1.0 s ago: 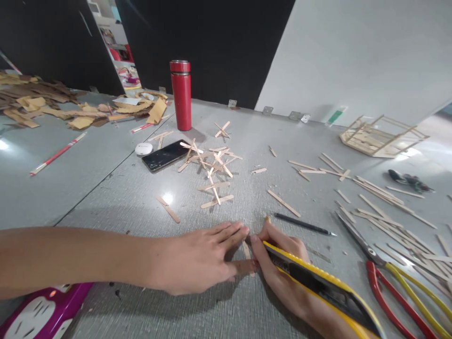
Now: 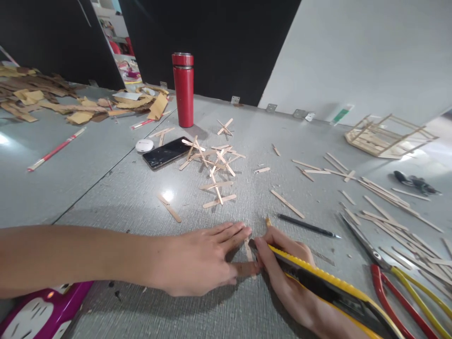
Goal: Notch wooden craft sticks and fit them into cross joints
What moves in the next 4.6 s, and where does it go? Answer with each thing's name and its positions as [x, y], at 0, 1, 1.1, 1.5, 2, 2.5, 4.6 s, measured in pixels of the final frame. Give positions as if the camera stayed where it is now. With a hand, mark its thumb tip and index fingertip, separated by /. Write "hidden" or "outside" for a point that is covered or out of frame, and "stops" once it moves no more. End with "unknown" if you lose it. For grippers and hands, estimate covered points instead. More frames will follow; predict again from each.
large yellow and black utility knife: [334, 286] [329, 283] [332, 278] [344, 287] [345, 289] [349, 294] [323, 283]
left hand: [236, 281]/[264, 266] [235, 280]/[263, 266] [236, 281]/[262, 268] [230, 254]/[240, 246] unknown

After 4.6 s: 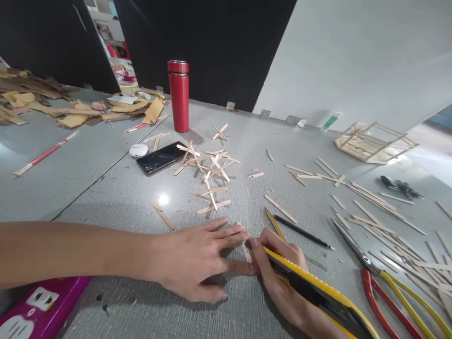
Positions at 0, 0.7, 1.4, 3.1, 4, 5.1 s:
large yellow and black utility knife: [314, 290] [326, 287] [315, 290] [313, 296] [317, 258] [295, 222]
left hand: [229, 296]/[260, 270] [229, 284]/[257, 267] [229, 286]/[254, 262] [228, 289]/[254, 264] [228, 287]/[259, 266] [225, 275]/[257, 269]
right hand: [252, 237]/[264, 265] [256, 238]/[266, 265] [252, 238]/[263, 265] [256, 240]/[265, 265] [265, 240]/[266, 252] [265, 223]/[265, 235]

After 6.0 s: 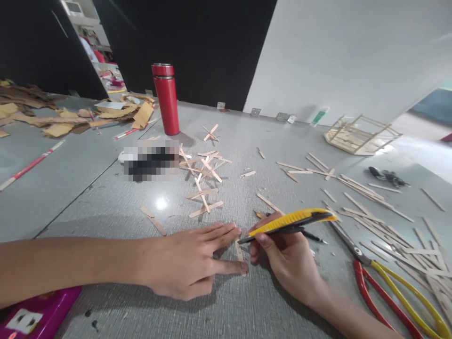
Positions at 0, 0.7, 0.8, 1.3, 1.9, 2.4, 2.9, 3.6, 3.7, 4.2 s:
large yellow and black utility knife: [291, 223] [289, 224] [289, 224] [273, 207] [278, 216] [278, 213] [313, 268] [312, 271] [312, 270] [304, 271]
left hand: [217, 279]/[250, 269] [216, 279]/[250, 269] [217, 280]/[250, 269] [217, 280]/[251, 269] [216, 280]/[250, 270] [216, 280]/[249, 270] [225, 296]/[252, 269] [224, 305]/[253, 267] [225, 304]/[253, 267] [229, 301]/[255, 271]
right hand: [254, 227]/[253, 237] [253, 229]/[253, 240] [252, 229]/[253, 241] [244, 217]/[250, 237] [245, 225]/[251, 239] [251, 219]/[253, 239] [254, 238]/[252, 246] [247, 238]/[254, 257] [248, 238]/[254, 257] [244, 231]/[253, 253]

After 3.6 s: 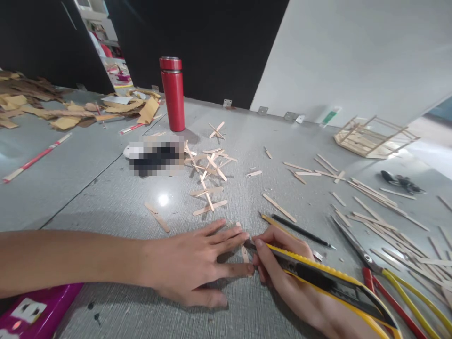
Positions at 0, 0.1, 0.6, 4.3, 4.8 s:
large yellow and black utility knife: [321, 278] [321, 277] [314, 279] [350, 250] [337, 247]
slim yellow craft knife: [284, 232] [284, 232] [284, 232] [284, 232] [293, 219]
black pen: [302, 232] [302, 232] [302, 232] [302, 232] [287, 213]
left hand: [228, 307]/[258, 269] [228, 306]/[258, 269] [232, 304]/[260, 275] [226, 289]/[259, 275] [227, 290]/[260, 276]
right hand: [253, 240]/[259, 259] [254, 240]/[259, 259] [249, 232]/[259, 255] [346, 218]/[313, 199] [315, 249]/[282, 228]

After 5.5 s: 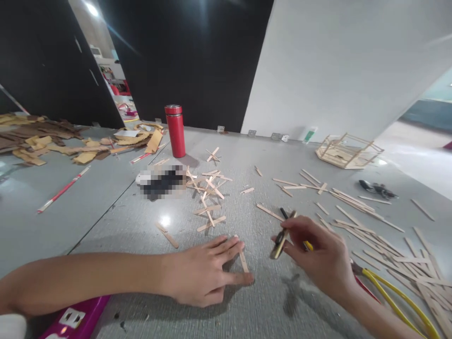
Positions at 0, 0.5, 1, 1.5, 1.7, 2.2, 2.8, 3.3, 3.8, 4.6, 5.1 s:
slim yellow craft knife: [282, 237] [300, 271] [287, 269] [286, 273] [283, 268] [284, 270] [281, 256] [268, 235] [269, 236] [265, 232] [262, 230]
right hand: [278, 234]/[283, 230] [260, 240]/[256, 244] [249, 240]/[255, 267] [247, 240]/[254, 267] [244, 241]/[254, 265] [243, 241]/[252, 262] [241, 240]/[255, 263] [242, 241]/[246, 250] [243, 237]/[246, 248] [242, 237]/[251, 262] [240, 240]/[247, 257]

